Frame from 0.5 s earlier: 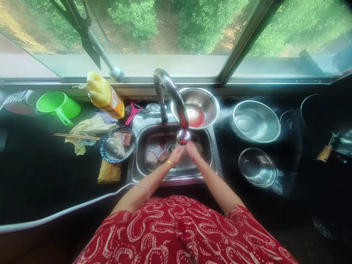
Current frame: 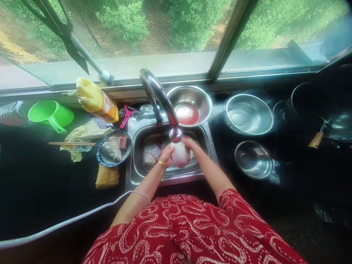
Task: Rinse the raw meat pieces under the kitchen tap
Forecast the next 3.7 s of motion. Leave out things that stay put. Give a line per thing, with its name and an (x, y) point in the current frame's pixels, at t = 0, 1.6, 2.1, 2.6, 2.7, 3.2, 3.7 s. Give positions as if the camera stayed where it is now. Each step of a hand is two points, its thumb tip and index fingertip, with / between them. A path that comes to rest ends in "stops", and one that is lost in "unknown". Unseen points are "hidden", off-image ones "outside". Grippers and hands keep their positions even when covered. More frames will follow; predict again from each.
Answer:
white patterned plate: (180, 154) (173, 150) (179, 146) (164, 154) (155, 157) (80, 208) (81, 199)
pale pink raw meat piece: (155, 152) (155, 152) (155, 152) (154, 154) (154, 154) (153, 156) (168, 152)
left hand: (177, 146)/(177, 143) (187, 152)/(188, 144) (174, 153)/(168, 141) (152, 168)/(153, 153) (145, 171)/(142, 157) (96, 215)/(83, 208) (86, 205)/(86, 199)

